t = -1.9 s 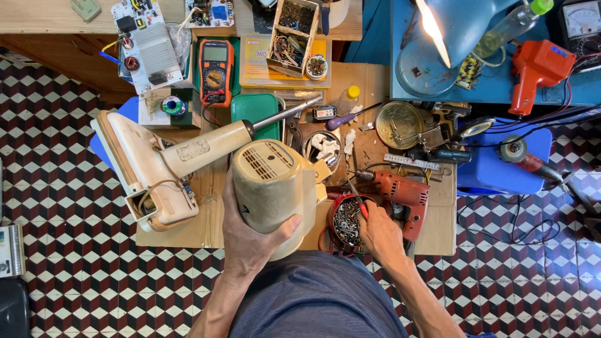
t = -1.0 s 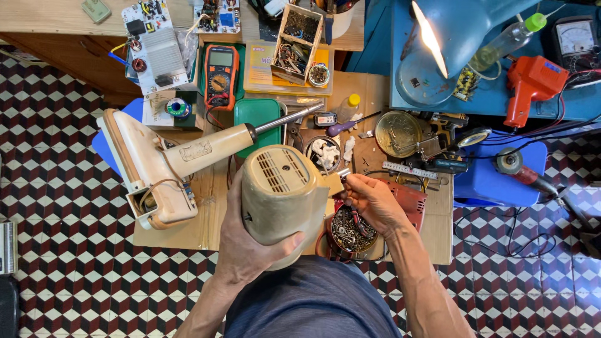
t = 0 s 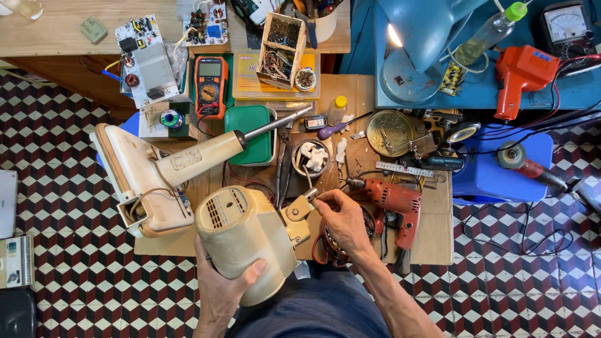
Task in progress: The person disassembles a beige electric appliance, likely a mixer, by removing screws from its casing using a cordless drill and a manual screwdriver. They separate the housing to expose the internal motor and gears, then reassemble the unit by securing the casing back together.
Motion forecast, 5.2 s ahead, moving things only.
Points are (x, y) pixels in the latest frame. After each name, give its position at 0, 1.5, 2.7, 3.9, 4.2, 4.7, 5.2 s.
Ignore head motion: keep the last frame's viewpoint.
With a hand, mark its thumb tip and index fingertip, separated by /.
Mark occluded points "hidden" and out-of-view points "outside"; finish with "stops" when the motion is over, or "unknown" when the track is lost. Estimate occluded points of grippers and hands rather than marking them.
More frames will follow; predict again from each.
beige fan motor head: (248, 242) (233, 202) (366, 209) (243, 108) (187, 82) outside outside
beige fan base with pole: (160, 175) (160, 175) (152, 176) (100, 210) (77, 227) (127, 234) (92, 269)
left hand: (262, 263)/(219, 226) (227, 213)/(226, 153) (237, 157)/(230, 132) (116, 213)/(117, 198) (56, 188)/(76, 192) (119, 159)/(130, 180) (61, 197)/(27, 175)
right hand: (316, 204)/(318, 204) (267, 247)/(276, 197) (318, 249)/(335, 234) (217, 189)/(221, 159) (184, 173)/(181, 133) (69, 145)/(19, 102) outside

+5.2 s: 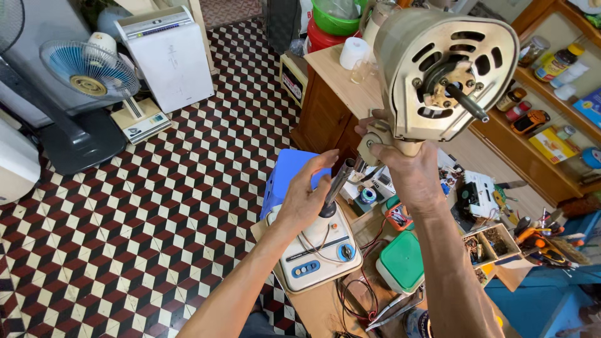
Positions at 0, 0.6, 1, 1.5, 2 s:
beige fan motor head: (441, 77) (449, 69) (443, 72) (469, 90) (463, 93)
left hand: (328, 178)/(332, 153) (356, 174)/(357, 157) (357, 168)/(356, 155) (356, 174)/(356, 159) (356, 177)/(356, 163)
right hand: (377, 153)/(375, 114) (378, 142)/(379, 107) (367, 140)/(369, 116) (380, 150)/(393, 116) (374, 153)/(387, 121)

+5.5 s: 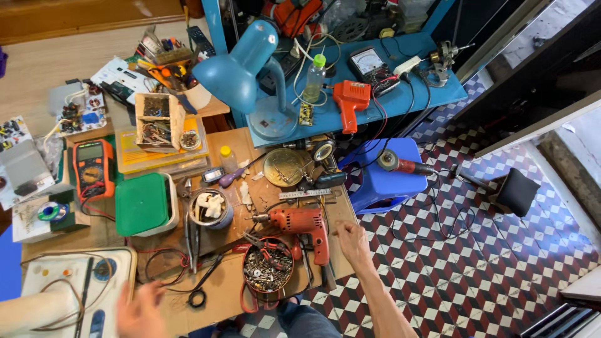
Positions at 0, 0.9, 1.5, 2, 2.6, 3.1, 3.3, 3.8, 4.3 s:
red corded drill: (302, 223) (296, 216) (302, 208) (300, 198) (297, 202) stops
yellow and black cordless drill: (319, 150) (319, 150) (319, 150) (327, 148) (371, 187) (360, 208) (303, 209) (151, 230) (75, 218)
left hand: (173, 278)/(178, 271) (261, 246)/(260, 244) (295, 214)/(288, 209) (317, 230)/(308, 205) (322, 232)/(318, 206) (315, 180)/(315, 181) (230, 198)/(245, 196) outside outside
right hand: (338, 224)/(338, 226) (306, 231)/(310, 228) (335, 197)/(340, 195) (324, 154)/(331, 154) (368, 193)/(365, 197) (346, 242)/(357, 228) (293, 232)/(300, 211) (89, 276)/(89, 245) outside

